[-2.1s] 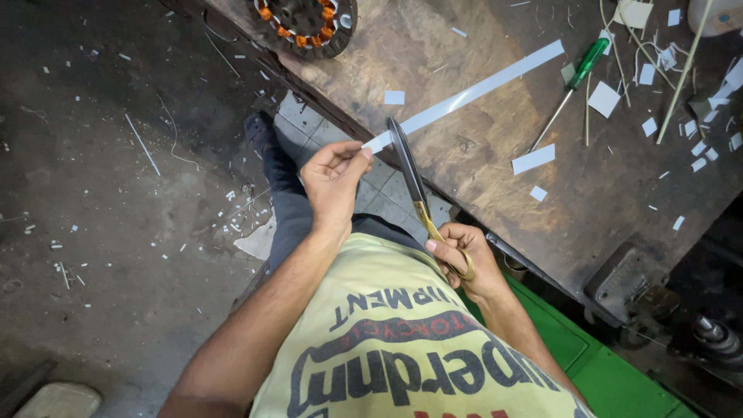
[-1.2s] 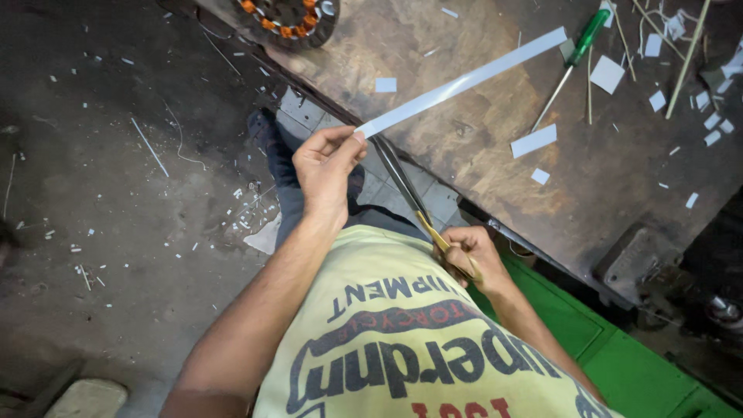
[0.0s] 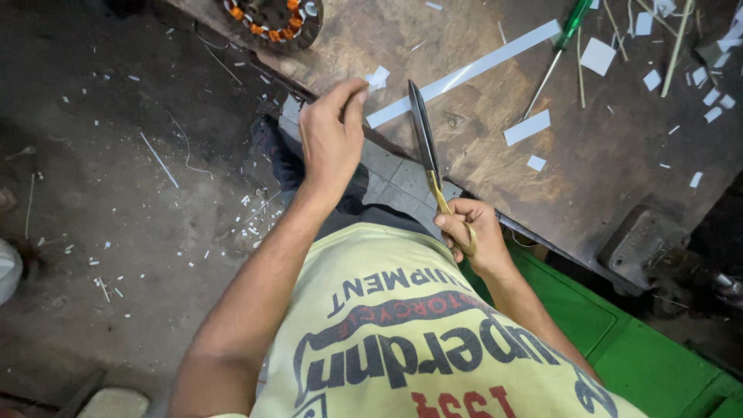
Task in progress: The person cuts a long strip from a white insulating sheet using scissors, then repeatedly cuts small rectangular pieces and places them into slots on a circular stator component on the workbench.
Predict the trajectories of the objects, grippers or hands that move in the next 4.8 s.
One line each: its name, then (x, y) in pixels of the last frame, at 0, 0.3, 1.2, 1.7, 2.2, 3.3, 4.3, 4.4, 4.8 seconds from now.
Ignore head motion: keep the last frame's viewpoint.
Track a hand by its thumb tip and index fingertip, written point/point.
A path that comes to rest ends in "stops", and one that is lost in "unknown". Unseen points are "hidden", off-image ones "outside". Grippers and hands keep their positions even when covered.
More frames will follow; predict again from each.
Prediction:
gold-handled scissors: (433, 176) (424, 185) (415, 186) (416, 186) (419, 185) (413, 192) stops
long white insulating strip: (464, 73) (453, 65) (441, 65) (443, 65) (445, 65) (451, 74) stops
left hand: (361, 103)/(362, 85) (356, 151)/(362, 138) (360, 131)/(356, 123) stops
right hand: (436, 218)/(441, 230) (430, 222)/(440, 237) (422, 220)/(433, 236) (422, 219)/(434, 236) (437, 217)/(439, 237) (431, 224)/(431, 237) (424, 225)/(429, 238) (421, 228)/(428, 238) (417, 233)/(424, 239)

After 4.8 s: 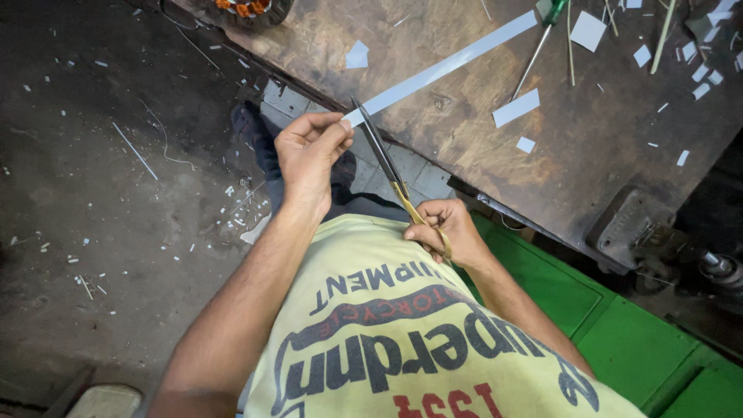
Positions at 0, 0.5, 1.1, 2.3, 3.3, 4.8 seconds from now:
gold-handled scissors: (398, 188) (421, 170) (410, 179) (413, 176) (402, 182) (418, 169)
long white insulating strip: (441, 70) (454, 61) (432, 75) (438, 67) (440, 59) (441, 65)
left hand: (345, 123)/(342, 118) (360, 119)/(368, 106) (339, 124)/(337, 116) (351, 119)/(349, 111) (346, 113)/(346, 107) (341, 81)/(341, 69)
right hand: (405, 230)/(413, 235) (423, 214)/(431, 227) (415, 215)/(427, 230) (417, 213)/(425, 226) (424, 218)/(417, 229) (418, 214)/(428, 224)

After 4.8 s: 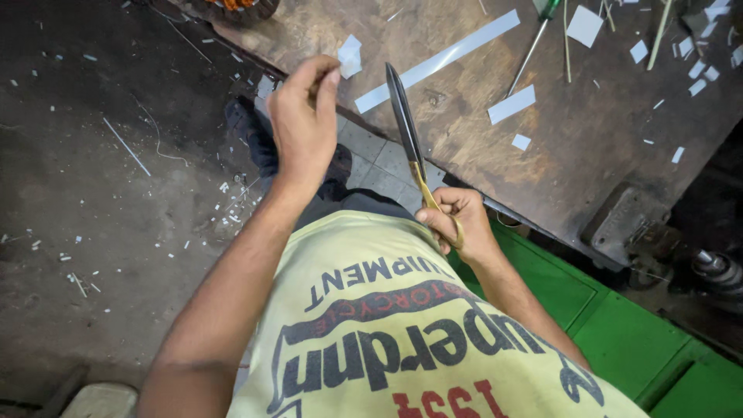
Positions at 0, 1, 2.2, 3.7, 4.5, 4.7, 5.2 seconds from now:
gold-handled scissors: (416, 167) (408, 172) (404, 181) (469, 127) (518, 105) stops
long white insulating strip: (437, 62) (416, 70) (426, 63) (495, 100) stops
circular stator with copper coils: (236, 7) (236, 7) (236, 7) (236, 7) (310, 8) (293, 25) (300, 14)
left hand: (334, 80)/(334, 68) (338, 118)/(331, 108) (341, 111)/(340, 105) (333, 79)/(331, 58) (318, 59)/outside (305, 54)/outside (314, 55)/outside
right hand: (417, 214)/(427, 223) (413, 211)/(424, 225) (431, 221)/(421, 229) (450, 182)/(463, 174) (389, 146)/(430, 100) (397, 152)/(422, 124) (358, 106)/(365, 96)

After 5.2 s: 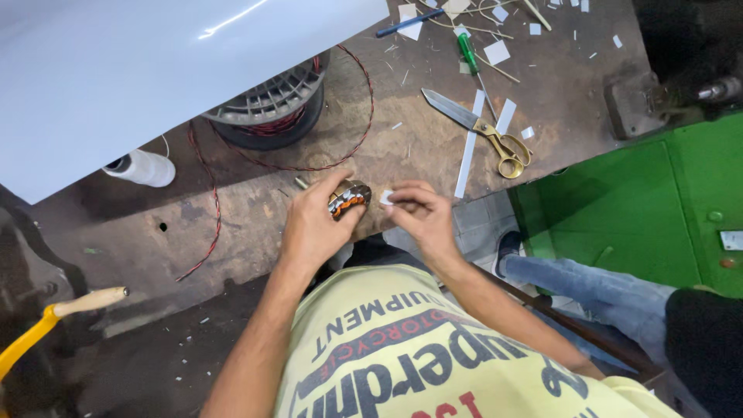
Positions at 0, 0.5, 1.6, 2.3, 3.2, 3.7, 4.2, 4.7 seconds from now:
circular stator with copper coils: (346, 200) (326, 204) (331, 211) (333, 208) (335, 206) (334, 209) (334, 213) (335, 204)
small white insulating piece: hidden hidden (406, 203) (349, 198) hidden hidden hidden hidden
small white insulating piece: hidden hidden hidden hidden hidden (391, 200) (349, 204) (346, 194)
left hand: (357, 208)/(347, 173) (338, 208)/(324, 183) (339, 204)/(331, 199) (350, 207)/(332, 182) (339, 199)/(328, 191) (340, 201)/(330, 193) (349, 213)/(333, 185) (347, 202)/(336, 187)
right hand: (394, 209)/(394, 201) (343, 196)/(344, 196) (410, 210)/(412, 203) (356, 202)/(356, 201) (428, 220)/(425, 201) (396, 210)/(396, 200) (357, 209)/(356, 207) (352, 195)/(351, 192)

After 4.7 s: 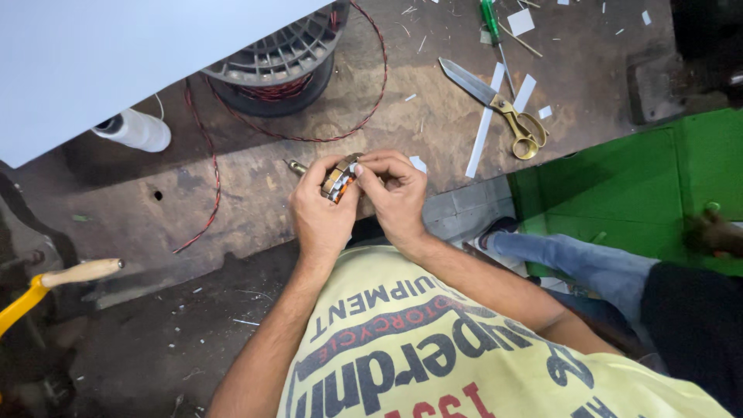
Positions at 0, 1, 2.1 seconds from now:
right hand: (359, 170)/(358, 166) (443, 162)/(441, 154) (386, 187)/(386, 180)

